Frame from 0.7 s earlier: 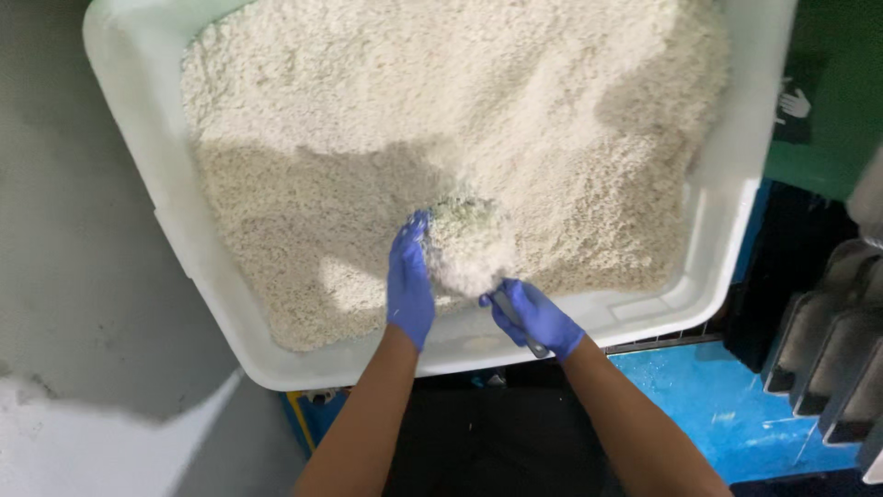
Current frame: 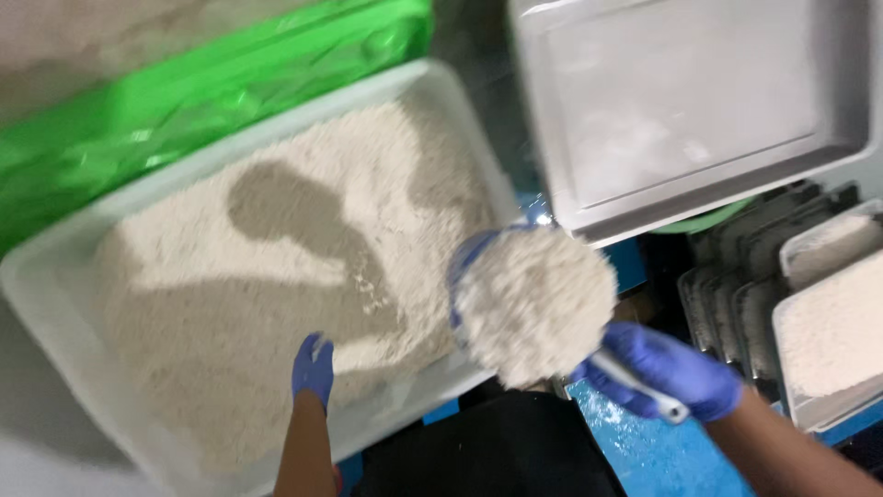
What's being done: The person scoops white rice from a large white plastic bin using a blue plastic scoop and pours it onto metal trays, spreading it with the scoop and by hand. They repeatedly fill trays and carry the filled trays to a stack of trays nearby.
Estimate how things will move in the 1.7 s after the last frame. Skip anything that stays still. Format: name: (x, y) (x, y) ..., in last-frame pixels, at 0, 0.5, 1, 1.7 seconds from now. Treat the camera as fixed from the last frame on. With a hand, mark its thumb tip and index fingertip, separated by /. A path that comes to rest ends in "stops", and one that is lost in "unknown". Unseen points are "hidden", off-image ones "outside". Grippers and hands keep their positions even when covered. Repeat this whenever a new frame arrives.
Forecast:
blue plastic scoop: (533, 306) (752, 36) (832, 49) (379, 168)
left hand: (329, 335)/(317, 327) (368, 338)/(359, 334) (368, 351)/(365, 346) (202, 334)/(173, 334)
right hand: (626, 331)/(579, 369) (693, 129)/(705, 125) (773, 115)/(817, 84) (376, 230)/(387, 212)

